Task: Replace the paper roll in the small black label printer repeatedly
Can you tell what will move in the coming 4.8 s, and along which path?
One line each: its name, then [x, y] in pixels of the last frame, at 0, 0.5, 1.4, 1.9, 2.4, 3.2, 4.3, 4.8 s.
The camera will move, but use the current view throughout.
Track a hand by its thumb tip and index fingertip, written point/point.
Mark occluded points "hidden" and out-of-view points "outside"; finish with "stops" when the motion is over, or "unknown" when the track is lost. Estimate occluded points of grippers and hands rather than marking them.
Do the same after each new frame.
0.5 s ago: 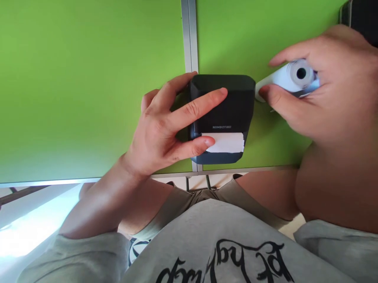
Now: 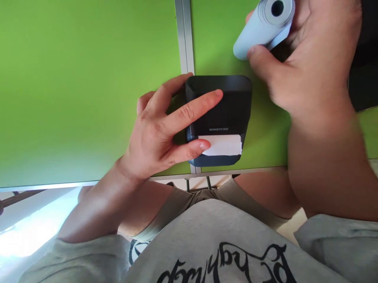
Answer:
white paper roll with narrow core: [278, 58] [266, 18] stops
left hand: [210, 148]/[217, 95] [180, 109]/[187, 78] [193, 151]/[190, 100] [213, 168]/[184, 97] [212, 171]/[189, 101] [213, 168]/[191, 107] [215, 165]/[188, 112] [217, 170]/[190, 110]

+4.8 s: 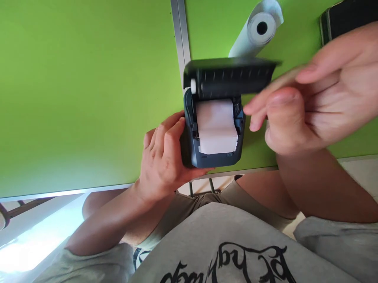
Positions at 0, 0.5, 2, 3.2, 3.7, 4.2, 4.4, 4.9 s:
white paper roll with narrow core: [255, 35] hidden hidden [279, 39] [274, 98] [267, 93] [265, 102] [269, 102]
white paper roll with wide core: [216, 122] [216, 122] hidden hidden [299, 37] stops

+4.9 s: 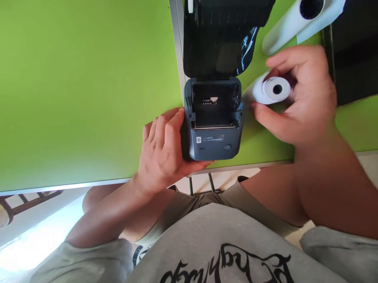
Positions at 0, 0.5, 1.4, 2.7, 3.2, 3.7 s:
white paper roll with narrow core: [267, 90] [274, 86] [228, 112] [213, 116] [217, 118] [217, 120]
left hand: [216, 165]/[190, 108] [216, 165]/[190, 109] [214, 164]/[188, 108] [213, 161]/[205, 115] [205, 156]/[213, 132] [203, 155]/[214, 139]
right hand: [253, 107]/[258, 70] [260, 105]/[262, 65] [231, 106]/[227, 79] [219, 130]/[224, 136] [241, 108]/[249, 76] [233, 106]/[255, 68]

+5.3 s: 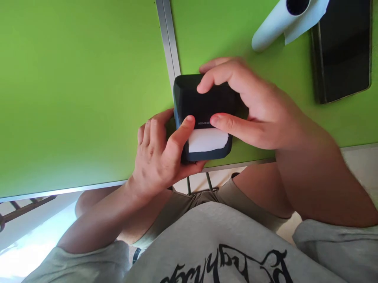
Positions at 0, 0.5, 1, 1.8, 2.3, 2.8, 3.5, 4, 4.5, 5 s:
black label printer: [204, 116] [204, 115] [203, 115] [204, 117] [206, 118] [204, 116] [204, 109] [203, 108] [204, 107] [203, 105]
white paper roll with narrow core: hidden hidden hidden hidden hidden hidden [202, 113] [201, 114] [205, 116] [324, 39]
left hand: [205, 157]/[192, 117] [203, 155]/[204, 120] [205, 157]/[203, 119] [205, 164]/[180, 104] [208, 160]/[181, 108] [207, 159]/[180, 102] [209, 165]/[177, 103] [206, 161]/[178, 101] [209, 166]/[177, 105] [209, 165]/[178, 102]

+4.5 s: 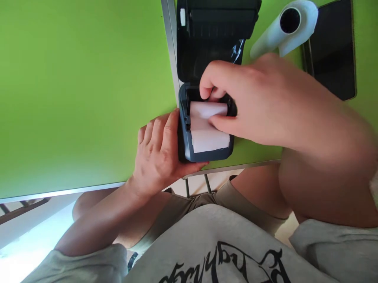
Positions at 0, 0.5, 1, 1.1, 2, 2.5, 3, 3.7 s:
white paper roll with narrow core: [209, 118] [315, 54] [277, 72] [275, 70] [255, 84] [259, 84] [255, 73] [251, 79]
right hand: [217, 113]/[209, 99] [333, 56]/[258, 69] [244, 83]/[254, 89] [243, 82]/[254, 77] [240, 93]/[235, 64] [244, 96]/[247, 55] [240, 90]/[246, 57] [244, 97]/[239, 62]

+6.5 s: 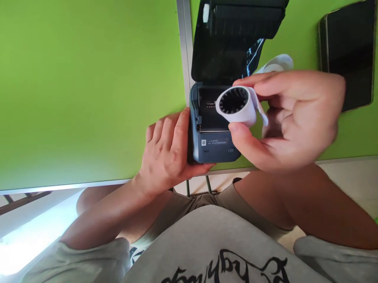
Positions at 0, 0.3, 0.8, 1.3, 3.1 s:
white paper roll with wide core: [237, 105] [229, 109] [220, 106] [221, 109] [220, 122]
left hand: [219, 168]/[190, 109] [219, 168]/[191, 108] [217, 167]/[192, 108] [219, 169]/[189, 109] [212, 162]/[217, 131]
right hand: [233, 122]/[234, 92] [231, 118]/[220, 109] [225, 114]/[224, 124] [229, 115]/[228, 124] [235, 141]/[232, 135]

